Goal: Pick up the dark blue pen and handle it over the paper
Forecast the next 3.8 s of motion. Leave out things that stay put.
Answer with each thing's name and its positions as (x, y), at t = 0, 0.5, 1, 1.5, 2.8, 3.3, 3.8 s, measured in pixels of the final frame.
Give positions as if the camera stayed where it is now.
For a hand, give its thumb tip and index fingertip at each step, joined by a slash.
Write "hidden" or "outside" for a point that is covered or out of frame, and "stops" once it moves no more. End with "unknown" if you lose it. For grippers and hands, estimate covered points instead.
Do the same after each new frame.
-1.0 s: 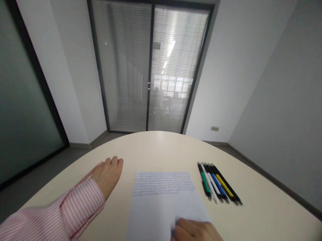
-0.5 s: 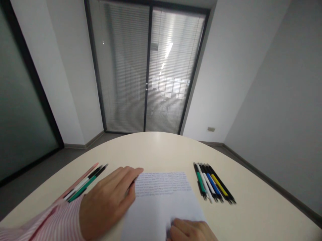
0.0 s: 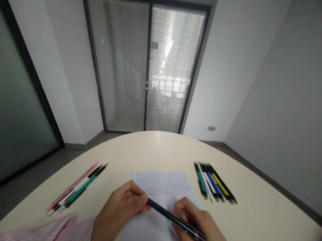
dark blue pen: (174, 218) (170, 195) stops
left hand: (149, 193)/(141, 197) (152, 192)/(146, 192) (149, 200)/(148, 196) (145, 198)/(146, 199) (146, 197)/(147, 187) (145, 196)/(145, 197) (147, 196)/(144, 196)
right hand: (174, 226)/(174, 223) (184, 198)/(182, 191) (184, 200)/(181, 193) (184, 201)/(181, 197) (184, 198)/(180, 195) stops

